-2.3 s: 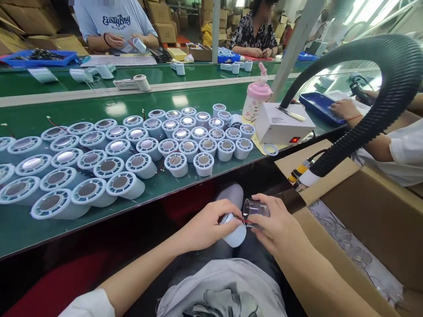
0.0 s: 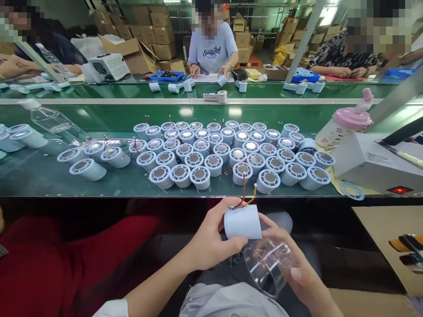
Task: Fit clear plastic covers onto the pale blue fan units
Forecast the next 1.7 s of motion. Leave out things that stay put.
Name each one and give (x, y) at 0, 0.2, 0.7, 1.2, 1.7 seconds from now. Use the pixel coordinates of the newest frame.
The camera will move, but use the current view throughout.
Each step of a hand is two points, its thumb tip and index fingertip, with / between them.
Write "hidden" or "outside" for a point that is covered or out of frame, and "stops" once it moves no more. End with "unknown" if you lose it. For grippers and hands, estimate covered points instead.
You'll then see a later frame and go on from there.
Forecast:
pale blue fan unit: (243, 222) (243, 223) (254, 228) (254, 232) (145, 207)
clear plastic cover: (268, 262) (255, 265) (267, 274) (267, 277) (216, 253)
left hand: (247, 242)/(245, 207) (264, 233)/(250, 213) (279, 241)/(258, 219) (255, 235)/(256, 218) (157, 210)/(135, 201)
right hand: (294, 270)/(262, 238) (275, 274)/(250, 237) (287, 283)/(258, 236) (291, 291)/(259, 247) (231, 249)/(220, 234)

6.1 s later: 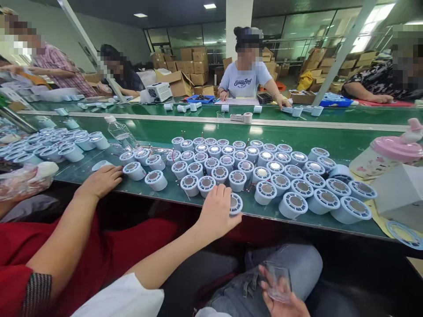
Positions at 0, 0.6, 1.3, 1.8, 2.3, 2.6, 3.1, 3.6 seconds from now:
clear plastic cover: hidden (301, 264) (318, 280) (312, 259) (304, 267) (307, 272) (317, 276) (321, 284)
pale blue fan unit: (233, 205) (278, 276) (297, 281) (289, 267) (297, 253) (307, 260) (319, 265) (322, 271)
left hand: (240, 211)/(234, 198) (280, 251)/(280, 271) (303, 262)/(297, 281) (297, 261)/(296, 269) (297, 294)/(302, 252) (297, 296)/(311, 255) (307, 307)/(319, 248) (304, 315)/(323, 257)

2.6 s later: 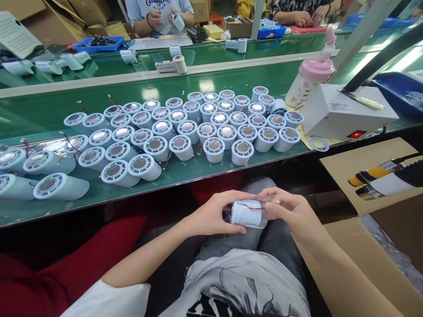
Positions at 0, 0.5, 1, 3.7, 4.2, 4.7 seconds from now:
clear plastic cover: (254, 214) (260, 216) (263, 222) hidden hidden hidden
pale blue fan unit: (247, 213) (254, 217) (256, 222) hidden (159, 76) (159, 76)
pale blue fan unit: (214, 150) (214, 150) (214, 150) (214, 150) (210, 150) (220, 187)
left hand: (249, 238)/(256, 198) (254, 248)/(259, 192) (253, 255)/(262, 199) unknown
right hand: (263, 203)/(270, 217) (266, 237)/(265, 210) (272, 235)/(265, 207) unknown

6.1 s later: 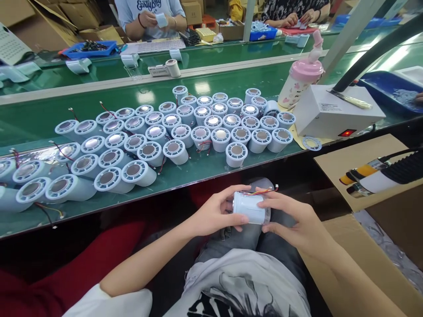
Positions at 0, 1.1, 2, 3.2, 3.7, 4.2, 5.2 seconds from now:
pale blue fan unit: (249, 209) (253, 216) (253, 209) hidden (239, 85) stops
clear plastic cover: (258, 209) (260, 218) (259, 210) hidden hidden hidden hidden
pale blue fan unit: (236, 155) (236, 155) (236, 155) (236, 155) (232, 154) (240, 188) (258, 209)
clear plastic cover: hidden hidden hidden hidden hidden (327, 233) (269, 211)
left hand: (251, 223)/(252, 188) (248, 245)/(261, 197) (253, 229)/(255, 190) unknown
right hand: (264, 224)/(259, 208) (269, 211)/(261, 203) (271, 213)/(264, 200) unknown

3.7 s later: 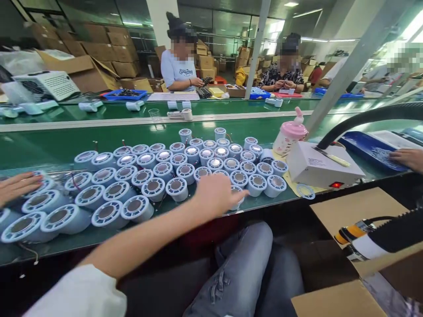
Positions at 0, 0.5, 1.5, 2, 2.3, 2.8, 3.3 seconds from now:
pale blue fan unit: (235, 198) (241, 236) (259, 266) (259, 272) (260, 277) (262, 281) (262, 283)
clear plastic cover: hidden (338, 309) (270, 270) (267, 275) (268, 281) (269, 284) (270, 287)
left hand: (250, 189)/(224, 193) (239, 221)/(244, 227) (264, 300)/(267, 248) (261, 310)/(267, 247) outside/(269, 252) outside/(271, 261) outside/(271, 260)

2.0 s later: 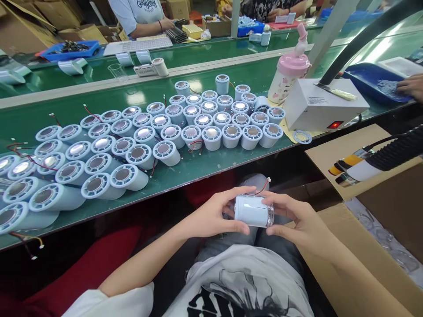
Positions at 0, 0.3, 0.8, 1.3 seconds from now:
left hand: (253, 236)/(258, 190) (251, 244)/(260, 193) (249, 248)/(262, 199) (250, 249)/(262, 199)
right hand: (266, 229)/(263, 205) (268, 227)/(262, 203) (271, 210)/(263, 203) (270, 195)/(258, 219)

